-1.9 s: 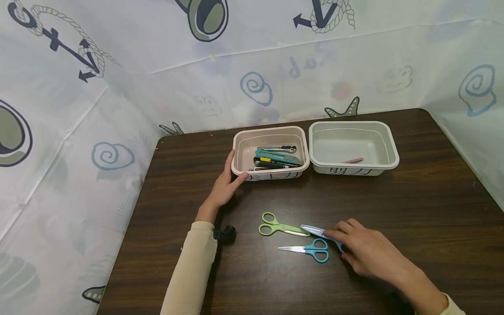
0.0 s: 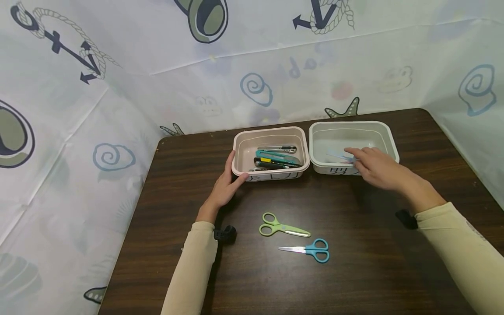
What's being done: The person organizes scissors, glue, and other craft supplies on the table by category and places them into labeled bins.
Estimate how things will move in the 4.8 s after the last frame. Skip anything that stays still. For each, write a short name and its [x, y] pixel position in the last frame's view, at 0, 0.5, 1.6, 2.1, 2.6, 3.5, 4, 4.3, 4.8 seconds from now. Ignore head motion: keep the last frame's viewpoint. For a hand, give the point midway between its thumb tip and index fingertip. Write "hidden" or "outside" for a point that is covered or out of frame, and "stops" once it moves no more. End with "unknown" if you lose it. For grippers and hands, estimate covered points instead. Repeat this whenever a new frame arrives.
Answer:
green scissors: [281, 227] [281, 227] [281, 227] [281, 227] [281, 227] [283, 232] [286, 233] [291, 234] [301, 226]
right hand: [342, 156] [343, 151] [336, 163] [298, 216] [283, 231] [283, 231] [287, 232] [293, 235] [304, 228]

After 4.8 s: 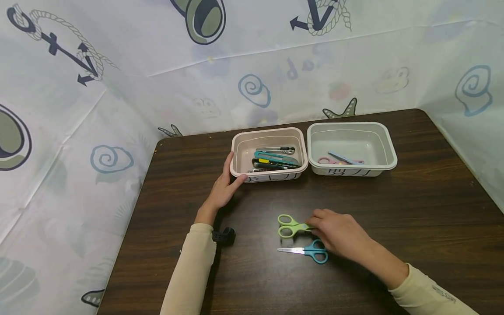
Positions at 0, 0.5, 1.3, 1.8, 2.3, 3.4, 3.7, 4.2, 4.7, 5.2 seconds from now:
green scissors: [300, 227] [312, 204] [334, 164] [338, 161] stops
right hand: [302, 229] [315, 206] [338, 167] [342, 161] [343, 156] [341, 160] [338, 164] [314, 199] [289, 245] [292, 255]

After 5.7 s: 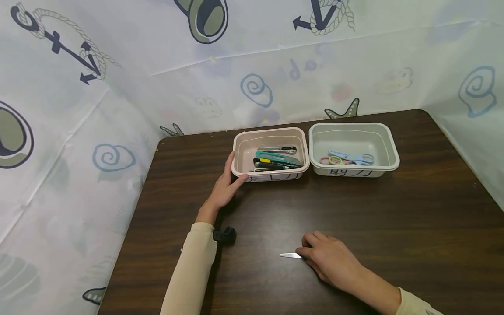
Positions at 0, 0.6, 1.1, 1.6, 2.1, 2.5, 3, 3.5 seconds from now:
teal-handled scissors: [307, 256] [309, 260] [314, 251] [334, 207] [350, 166] [353, 162] stops
right hand: [296, 256] [298, 258] [305, 249] [325, 207] [340, 168] [342, 160] [343, 159] [347, 154]

